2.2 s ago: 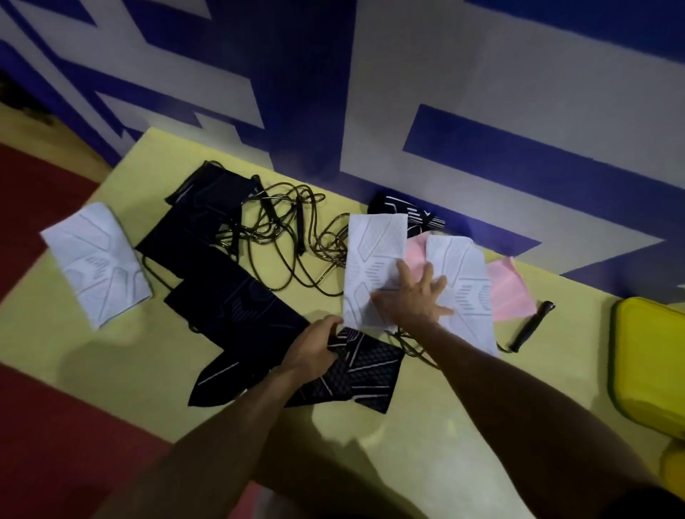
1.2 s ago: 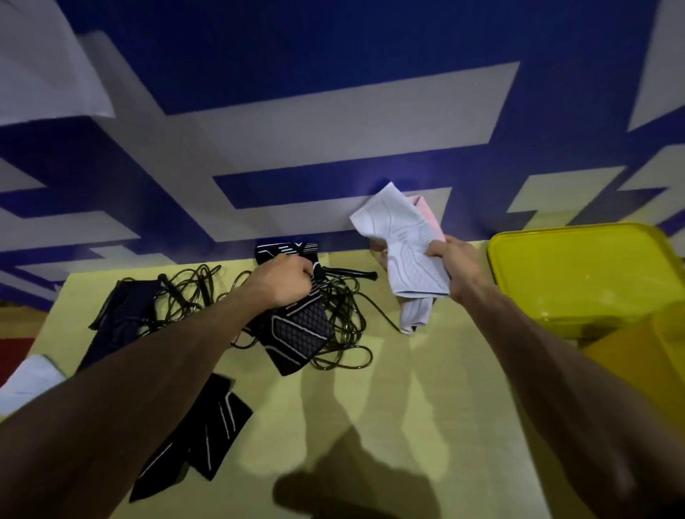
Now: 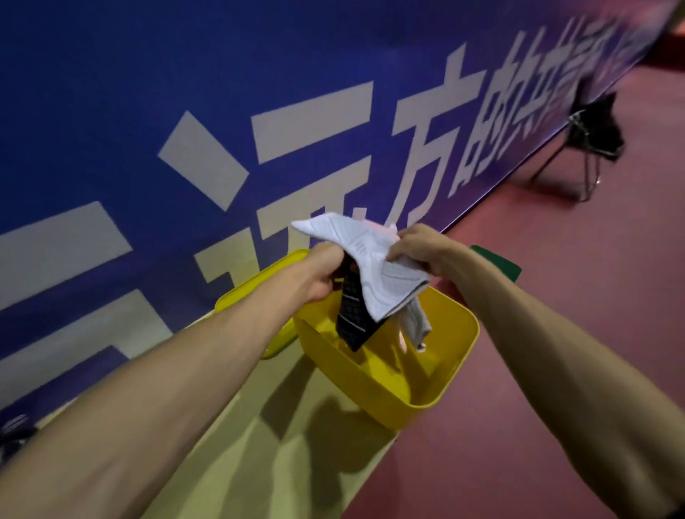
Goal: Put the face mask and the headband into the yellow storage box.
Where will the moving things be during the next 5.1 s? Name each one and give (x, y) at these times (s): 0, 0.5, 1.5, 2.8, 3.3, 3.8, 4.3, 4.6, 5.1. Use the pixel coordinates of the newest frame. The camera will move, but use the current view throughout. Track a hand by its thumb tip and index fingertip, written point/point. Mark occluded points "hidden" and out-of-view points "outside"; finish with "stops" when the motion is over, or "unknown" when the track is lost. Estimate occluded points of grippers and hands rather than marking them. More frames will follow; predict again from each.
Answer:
bunch of white and pink face masks: (377, 268) (369, 345) stops
bunch of dark masks and headbands: hidden hidden outside outside outside (25, 503) outside outside outside
left hand: (358, 252)/(365, 249) (296, 273)/(302, 272) outside outside outside outside outside outside outside
right hand: (390, 261)/(390, 258) (330, 276)/(328, 279) outside outside outside outside outside outside outside

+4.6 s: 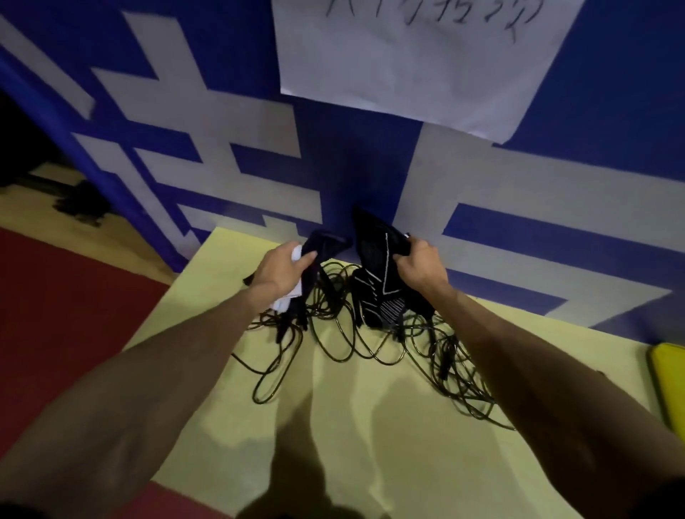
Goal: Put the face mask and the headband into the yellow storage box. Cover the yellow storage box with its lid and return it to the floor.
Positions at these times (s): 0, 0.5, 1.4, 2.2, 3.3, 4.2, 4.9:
bunch of dark masks and headbands: (383, 273) (435, 365) outside outside outside stops
white face mask: (289, 280) (392, 366) outside outside outside stops
navy face mask: (312, 262) (384, 370) outside hidden hidden hidden hidden
yellow box lid: (671, 385) (671, 385) (671, 385) (671, 385) outside outside outside
left hand: (313, 251)/(303, 256) (401, 311)/(426, 317) outside outside outside outside outside
right hand: (398, 257)/(401, 249) (426, 367)/(426, 330) outside outside outside outside outside

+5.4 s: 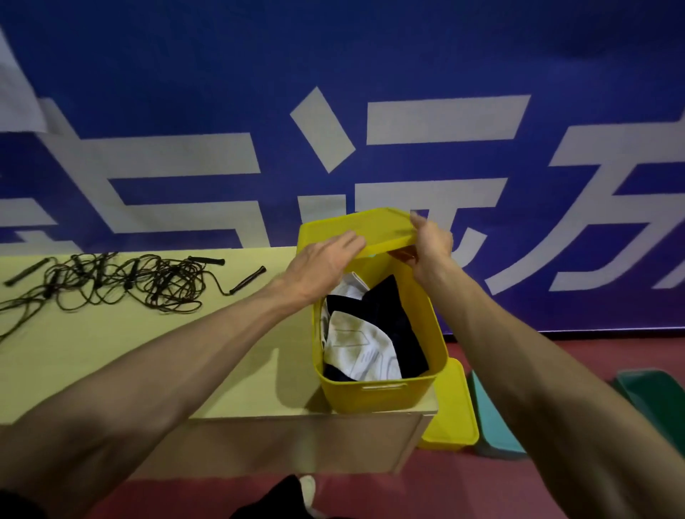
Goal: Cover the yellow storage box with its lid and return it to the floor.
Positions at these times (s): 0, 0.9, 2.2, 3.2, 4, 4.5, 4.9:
yellow box lid: (359, 233) (375, 290) (370, 306) (374, 321) (371, 325) stops
left hand: (332, 261)/(355, 250) (324, 311)/(314, 309) (323, 315)/(314, 290) (329, 246)/(323, 241) (327, 240)/(325, 246) (339, 234)/(340, 243) (340, 238)/(342, 246)
right hand: (407, 216)/(412, 227) (412, 311)/(431, 310) (426, 326)/(428, 320) (404, 249)/(410, 264) (398, 232)/(399, 257) (395, 229)/(397, 245) (397, 233)/(398, 247)

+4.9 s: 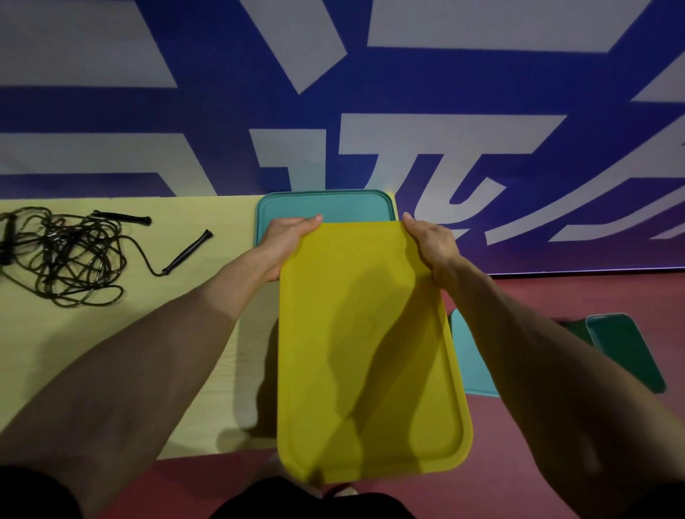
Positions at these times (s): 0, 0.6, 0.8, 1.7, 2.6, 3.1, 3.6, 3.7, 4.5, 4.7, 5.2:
yellow storage box: (368, 355) (368, 355) (363, 336) (513, 389) (577, 319) (630, 320) (650, 343) (638, 341) (554, 345) (543, 347) (558, 345)
yellow box lid: (368, 342) (368, 344) (370, 346) (601, 424) (637, 296) (681, 309) (677, 337) (660, 335) (555, 344) (542, 346) (549, 346)
left hand: (322, 218)/(324, 226) (315, 226)/(288, 214) (308, 274)/(277, 261) (516, 354)/(485, 350) (605, 272)/(546, 278) (648, 292)/(609, 297) (648, 329)/(624, 338) (635, 329)/(612, 334) (538, 343)/(515, 339) (526, 348)/(508, 348) (535, 349)/(518, 342)
right hand: (408, 213)/(405, 226) (411, 260)/(431, 265) (425, 298)/(435, 313) (668, 444)/(630, 428) (684, 318)/(658, 332) outside outside outside/(674, 351) (573, 350)/(575, 352) (560, 352)/(562, 352) (575, 350)/(575, 345)

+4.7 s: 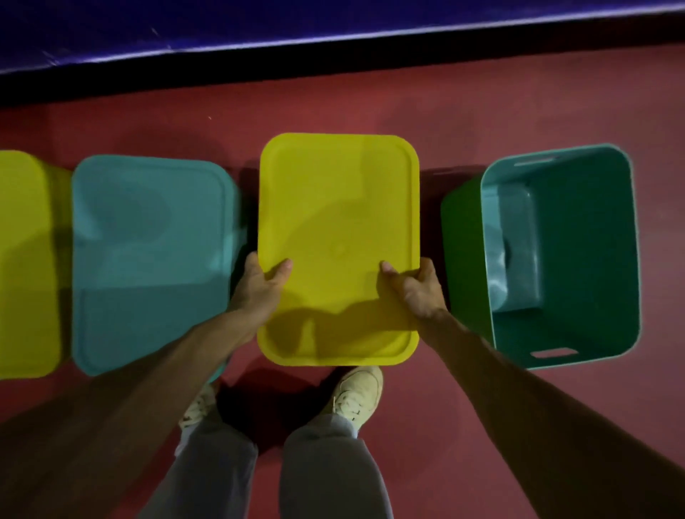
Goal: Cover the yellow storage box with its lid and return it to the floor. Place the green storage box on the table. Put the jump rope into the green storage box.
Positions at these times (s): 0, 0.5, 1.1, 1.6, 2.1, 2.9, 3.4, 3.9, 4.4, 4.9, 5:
yellow storage box: (338, 253) (350, 257) (405, 282) (405, 282) (405, 282) (405, 282) (405, 282) (405, 282) (405, 282) hidden hidden
yellow box lid: (338, 249) (338, 256) (314, 287) (314, 287) (314, 287) (314, 287) (314, 287) (314, 287) (314, 287) hidden hidden
green storage box: (548, 257) (548, 257) (525, 246) (565, 237) (600, 101) hidden hidden hidden hidden hidden hidden
left hand: (288, 259)/(265, 253) (296, 264)/(268, 243) (511, 295)/(471, 291) (544, 290)/(539, 287) (672, 41)/(615, 93) unknown
right hand: (383, 263)/(405, 258) (411, 264)/(429, 245) (548, 347)/(554, 319) (681, 341)/outside outside unknown

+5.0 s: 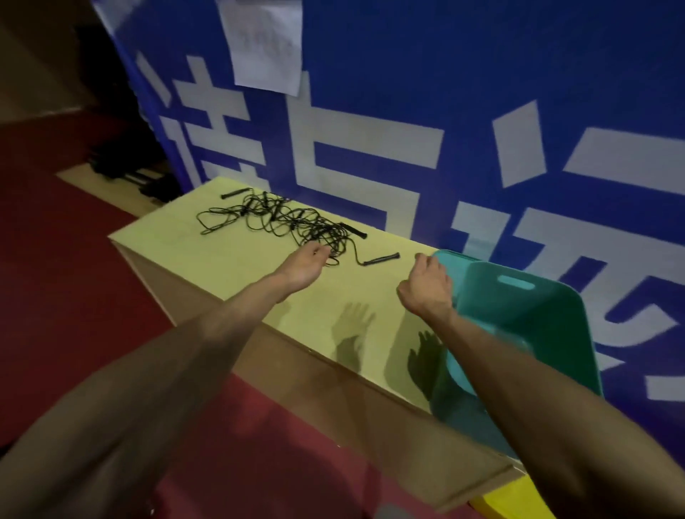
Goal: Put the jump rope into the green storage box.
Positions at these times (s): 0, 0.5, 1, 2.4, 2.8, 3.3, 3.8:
tangled black jump ropes: (289, 222) (289, 222) (289, 222) (273, 223) (270, 221) (276, 225) (277, 224)
left hand: (329, 245)/(327, 253) (247, 253)/(252, 257) (262, 213)/(267, 217) (237, 205)/(239, 201) (243, 207)/(245, 204) (218, 226)/(214, 218) (233, 213)/(227, 217)
right hand: (407, 283)/(417, 261) (308, 259)/(324, 249) (305, 223)/(327, 225) (281, 216)/(294, 216) (271, 210)/(275, 214) (328, 220)/(345, 230) (320, 218)/(335, 231)

